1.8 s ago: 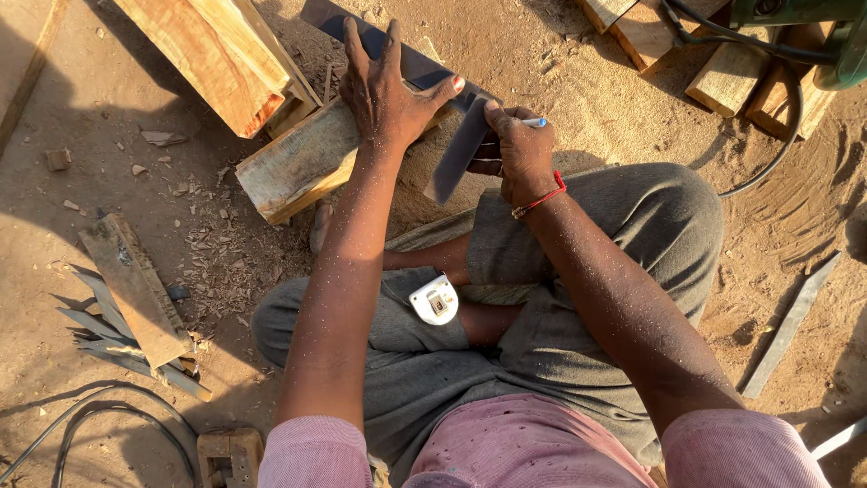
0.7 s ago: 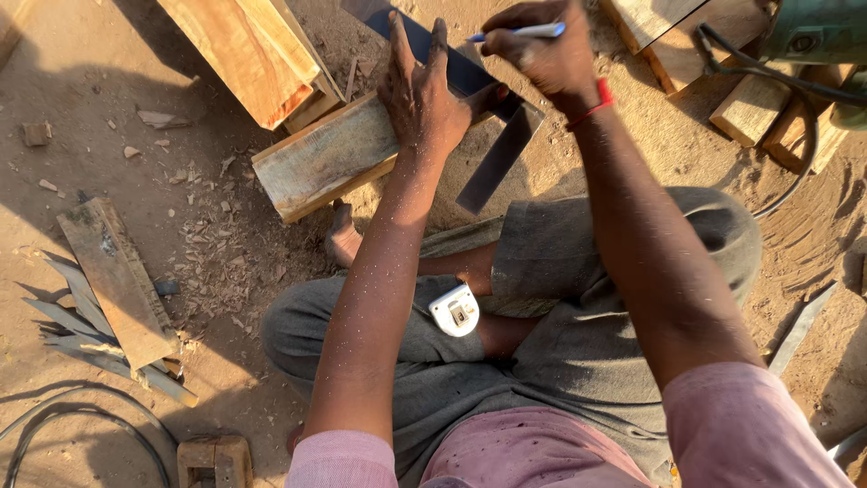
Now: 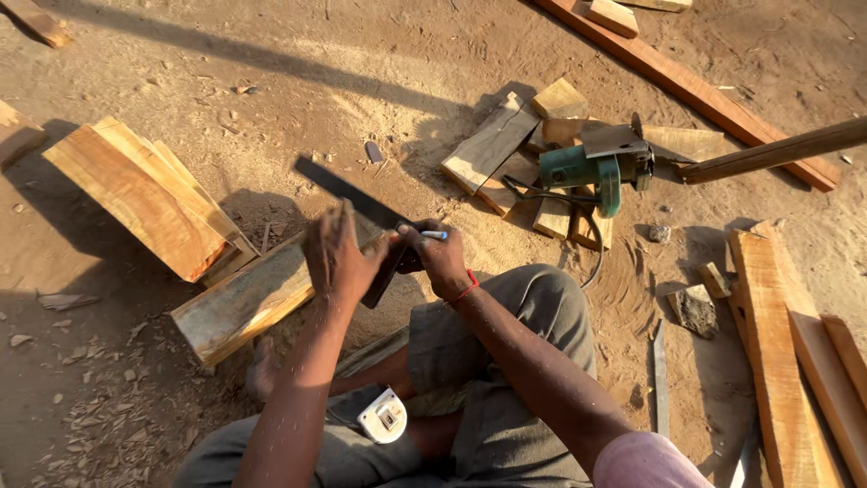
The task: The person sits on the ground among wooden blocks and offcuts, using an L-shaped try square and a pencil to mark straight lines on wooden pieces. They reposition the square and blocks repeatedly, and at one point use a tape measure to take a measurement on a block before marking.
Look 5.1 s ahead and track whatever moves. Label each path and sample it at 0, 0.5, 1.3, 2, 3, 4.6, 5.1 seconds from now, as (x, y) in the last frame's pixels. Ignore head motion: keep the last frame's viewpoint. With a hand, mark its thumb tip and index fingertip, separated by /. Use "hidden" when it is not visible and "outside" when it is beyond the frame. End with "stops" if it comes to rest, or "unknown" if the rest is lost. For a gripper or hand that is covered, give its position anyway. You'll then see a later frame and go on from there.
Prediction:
L-shaped metal try square: (375, 211) (328, 230) (336, 278) (342, 269) (341, 258) (363, 264) (367, 262)
blue and white pen: (429, 235) (756, 121) (428, 222) (547, 205) (514, 184) (395, 226) (385, 216)
left hand: (388, 247)/(348, 203) (272, 222)/(268, 242) (334, 239)/(298, 214) (345, 226)/(314, 200) (343, 226)/(316, 202) (353, 209)/(335, 217) (356, 209)/(331, 202)
right hand: (402, 227)/(403, 231) outside/(769, 113) (409, 210)/(403, 209) (616, 209)/(564, 206) (524, 181)/(483, 174) (377, 225)/(374, 221) (367, 220)/(369, 218)

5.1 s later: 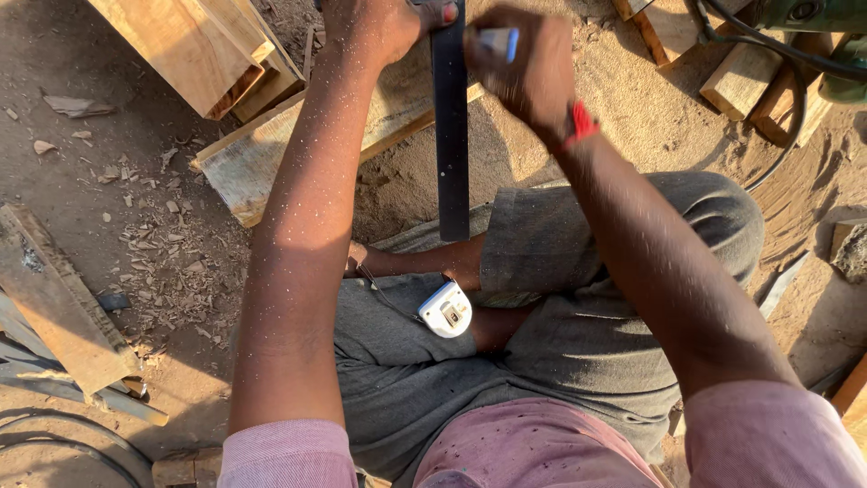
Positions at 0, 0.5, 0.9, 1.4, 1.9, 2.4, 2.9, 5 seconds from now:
L-shaped metal try square: (451, 106) (584, 42) (512, 34) (512, 80) stops
blue and white pen: (499, 42) (610, 66) (559, 57) (559, 50) (589, 22) (594, 30) (582, 48) outside
white and blue tape measure: (446, 310) (446, 310) (446, 310) (446, 310) (446, 310) (446, 310) (446, 310) (417, 295)
thin wooden plank with a dark knot: (57, 298) (57, 298) (57, 298) (57, 298) (57, 298) (100, 307) (156, 238) (331, 100)
left hand: (448, 12)/outside outside (380, 136)/(369, 58) outside unknown
right hand: (469, 46)/(472, 41) (581, 70)/(543, 66) (548, 67)/(555, 45) (537, 74)/(563, 22) (554, 46)/(578, 7) (554, 52)/(568, 20) (530, 55)/(542, 11) (537, 74)/outside

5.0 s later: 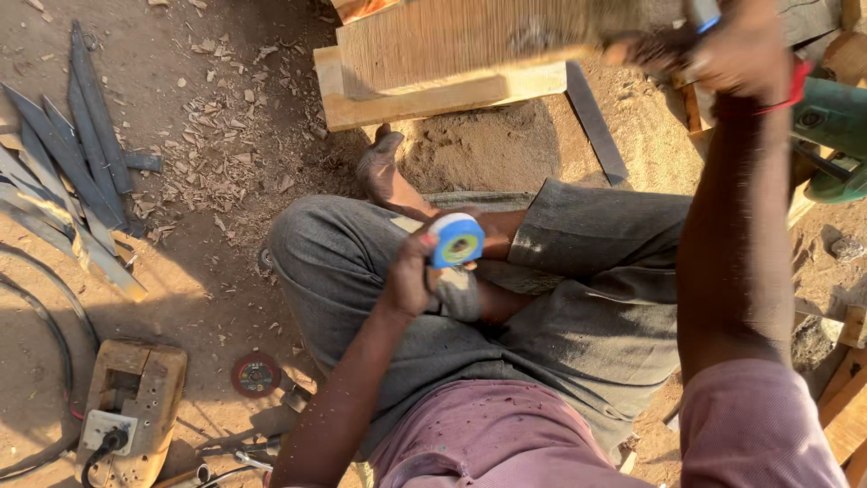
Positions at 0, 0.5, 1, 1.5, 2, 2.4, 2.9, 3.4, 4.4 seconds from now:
blue and white pen: (704, 14) (677, 56) (612, 35) (687, 47) (632, 60) (585, 87) (593, 45) (618, 43) (610, 42)
white and blue tape measure: (455, 241) (438, 141) (336, 94) (323, 78) (365, 120) (469, 109) (390, 77) stops
thin wooden plank with a dark knot: (467, 38) (477, 66) (469, 64) (456, 39) (473, 57) stops
left hand: (428, 231)/(467, 215) (404, 118)/(447, 116) (337, 69)/(334, 38) (328, 71)/(287, 1) (377, 123)/(358, 82) (474, 121)/(478, 72) (400, 69)/(388, 56) stops
right hand: (632, 78)/outside (618, 55)/(627, 19) (584, 27)/(595, 11) (634, 19)/(611, 22) (605, 39)/(600, 28) (542, 95)/(530, 91) (570, 21)/(573, 21) (580, 47)/(580, 39) (567, 44)/(567, 43)

